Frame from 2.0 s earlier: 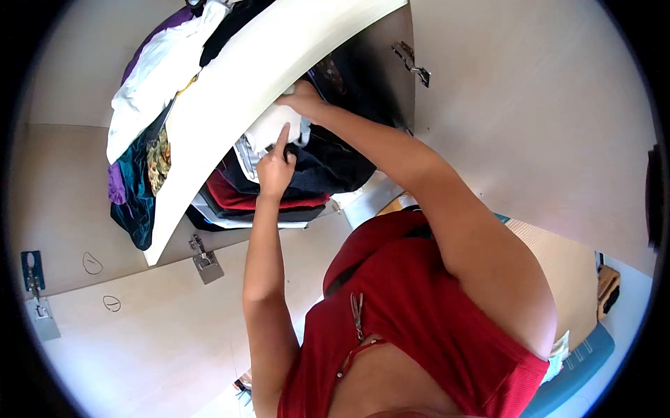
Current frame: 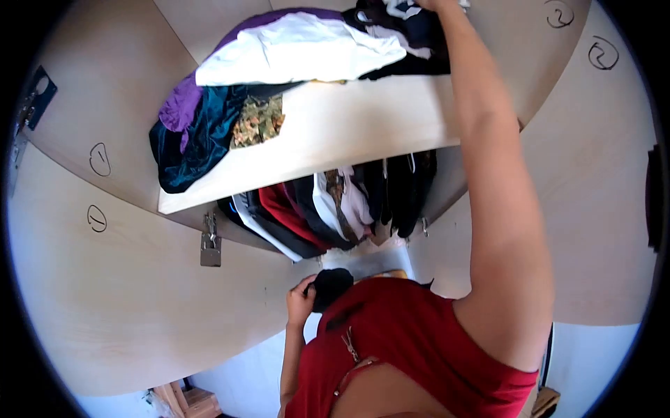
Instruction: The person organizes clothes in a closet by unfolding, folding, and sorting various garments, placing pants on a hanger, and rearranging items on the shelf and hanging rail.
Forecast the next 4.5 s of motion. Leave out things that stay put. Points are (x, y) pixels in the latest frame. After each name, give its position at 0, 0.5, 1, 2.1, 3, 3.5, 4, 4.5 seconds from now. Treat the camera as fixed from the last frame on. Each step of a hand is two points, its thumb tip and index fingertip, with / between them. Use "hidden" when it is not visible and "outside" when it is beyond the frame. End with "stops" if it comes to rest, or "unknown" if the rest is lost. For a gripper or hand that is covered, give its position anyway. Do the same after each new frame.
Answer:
dark pants: (332, 286) (335, 287) (358, 277) (350, 281) (313, 271) (323, 276) (311, 280) (291, 281)
white plastic hanger: (411, 163) (411, 163) hidden (415, 179) (393, 223) (311, 227) (303, 230) (280, 252)
left hand: (312, 287)/(315, 277) (315, 285)/(318, 276) (331, 280)/(335, 271) (323, 293)/(327, 277) (282, 259)/(284, 262) (289, 257)/(288, 251) (269, 262)/(271, 259) (235, 271)/(235, 262)
right hand: outside (426, 67)/(433, 60) (409, 155)/(411, 151) (408, 214)/(411, 211) (425, 233)/(420, 250) (351, 224)/(350, 251) (332, 228)/(342, 253) (308, 231)/(312, 259)

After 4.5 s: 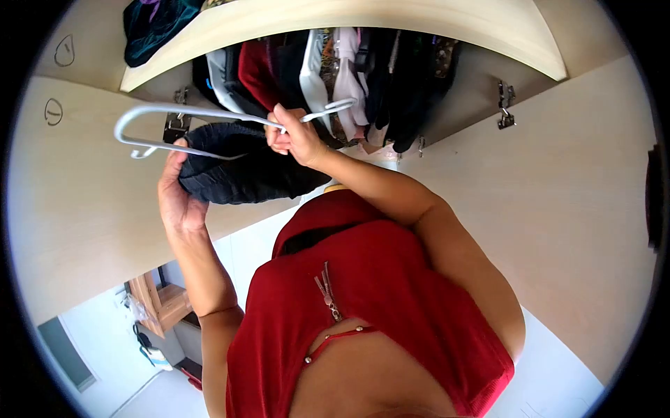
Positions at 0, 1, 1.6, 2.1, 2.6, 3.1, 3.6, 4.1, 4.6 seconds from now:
dark pants: (246, 167) (256, 162) (276, 168) (284, 168) (316, 173) (377, 188) (433, 200) (462, 203) (463, 145)
white plastic hanger: (236, 127) (265, 153) (260, 139) (280, 140) (311, 158) (390, 180) (454, 188) (481, 167) (477, 114)
left hand: (180, 150)/(184, 139) (177, 155)/(179, 150) (217, 150)/(219, 150) (225, 184)/(226, 156) (257, 172)/(254, 166) (324, 152)/(327, 142) (396, 136)/(407, 115) (393, 131)/(398, 121) (362, 137)/(365, 132)
right hand: (277, 106)/(277, 143) (260, 162)/(274, 152) (256, 144)/(271, 139) (273, 136)/(279, 132) (375, 163)/(367, 130) (431, 219)/(438, 217) (464, 246)/(462, 241) (469, 227)/(471, 218) (463, 161)/(471, 154)

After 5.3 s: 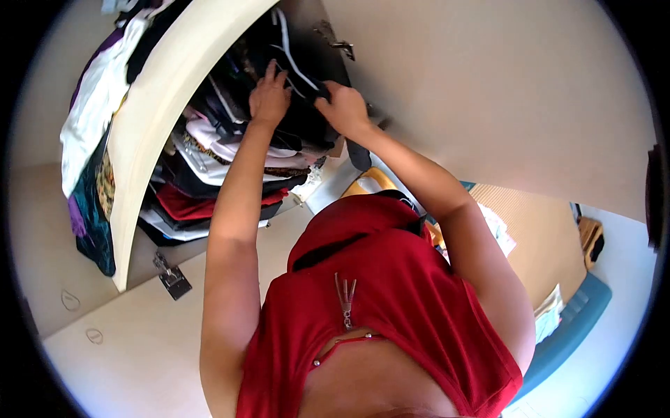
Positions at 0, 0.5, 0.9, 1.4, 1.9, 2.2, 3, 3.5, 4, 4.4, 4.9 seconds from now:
dark pants: (309, 92) (297, 35) (294, 54) (294, 64) (297, 62) (306, 57) (315, 67) stops
white plastic hanger: (288, 57) (260, 35) (262, 33) (265, 31) stops
navy blue garment: hidden hidden hidden hidden hidden (249, 99) (246, 112) (256, 107) (253, 148) (246, 149) (242, 146)
gray garment: hidden hidden hidden hidden (225, 110) (225, 110) (250, 95) (264, 83) (273, 89) stops
left hand: (288, 88)/(285, 72) (274, 98)/(266, 93) (276, 101)/(270, 92) (273, 122)/(270, 112) (269, 127)/(264, 122) (269, 134)/(266, 128) (260, 141)/(247, 140) (257, 120)/(258, 118) (211, 184)/(213, 179) (203, 193)/(205, 190) (201, 194)/(204, 192)
right hand: (319, 101)/(324, 89) (267, 57)/(276, 47) (273, 35)/(277, 35) (288, 38)/(289, 25) (289, 87)/(298, 80) (322, 72)/(328, 67) (258, 108)/(279, 111) (283, 95)/(290, 100) (284, 75)/(296, 92) stops

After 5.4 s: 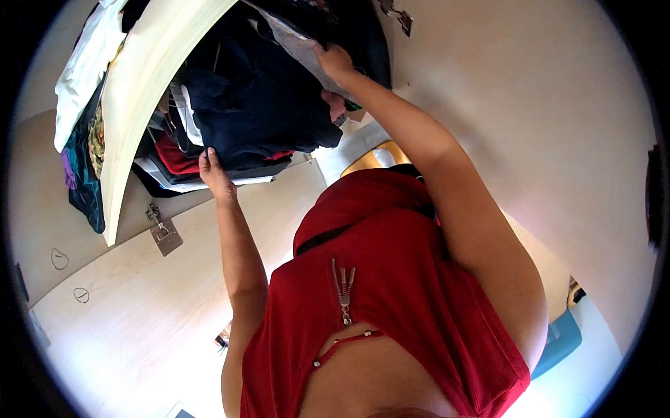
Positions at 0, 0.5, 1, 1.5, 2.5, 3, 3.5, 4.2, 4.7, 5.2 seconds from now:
white T-shirt with red lettering: (86, 63) (86, 63) (86, 63) (86, 63) (116, 16) outside (125, 67) (123, 80) (144, 71) (133, 79)
navy blue garment: (262, 99) (225, 81) (246, 92) (243, 180) stops
gray garment: (298, 47) (231, 58) (231, 58) (231, 58) hidden hidden hidden hidden hidden hidden
left hand: (209, 149)/(213, 147) (289, 123)/(289, 118) (267, 96)/(250, 88) (243, 135)/(244, 114) (77, 176)/(78, 165) (92, 166)/(83, 157) (100, 170)/(76, 157) (90, 186)/(81, 171) (95, 184)/(78, 173) (100, 181)/(92, 167)
right hand: (310, 40)/(325, 49) (251, 113)/(264, 80) (312, 55)/(316, 50) (324, 108)/(338, 105) (70, 97)/(67, 88) unknown

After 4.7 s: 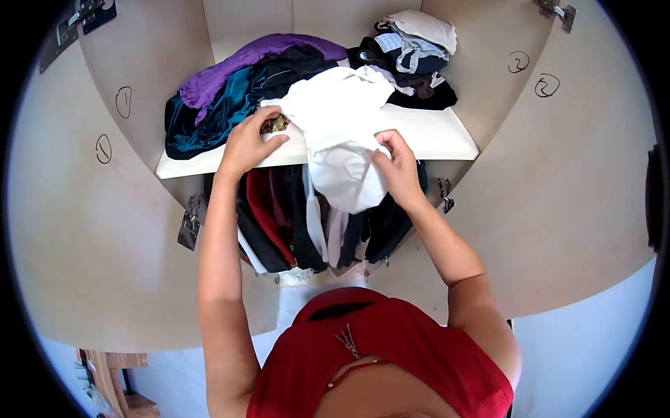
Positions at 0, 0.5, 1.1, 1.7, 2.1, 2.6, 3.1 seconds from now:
white T-shirt with red lettering: (340, 131) (335, 126) (380, 139) (376, 136) (372, 141) (366, 146) (353, 117)
left hand: (284, 137)/(278, 114) (295, 142)/(301, 131) (341, 161)/(341, 129) (327, 128)/(303, 103) (322, 116)/(316, 106) (302, 118)/(315, 122) (255, 78)/(262, 75)
right hand: (369, 155)/(373, 148) (348, 173)/(358, 137) (449, 129)/(436, 117) (449, 169)/(453, 157) (421, 126)/(436, 109) (407, 95)/(422, 89) (456, 82)/(451, 67)

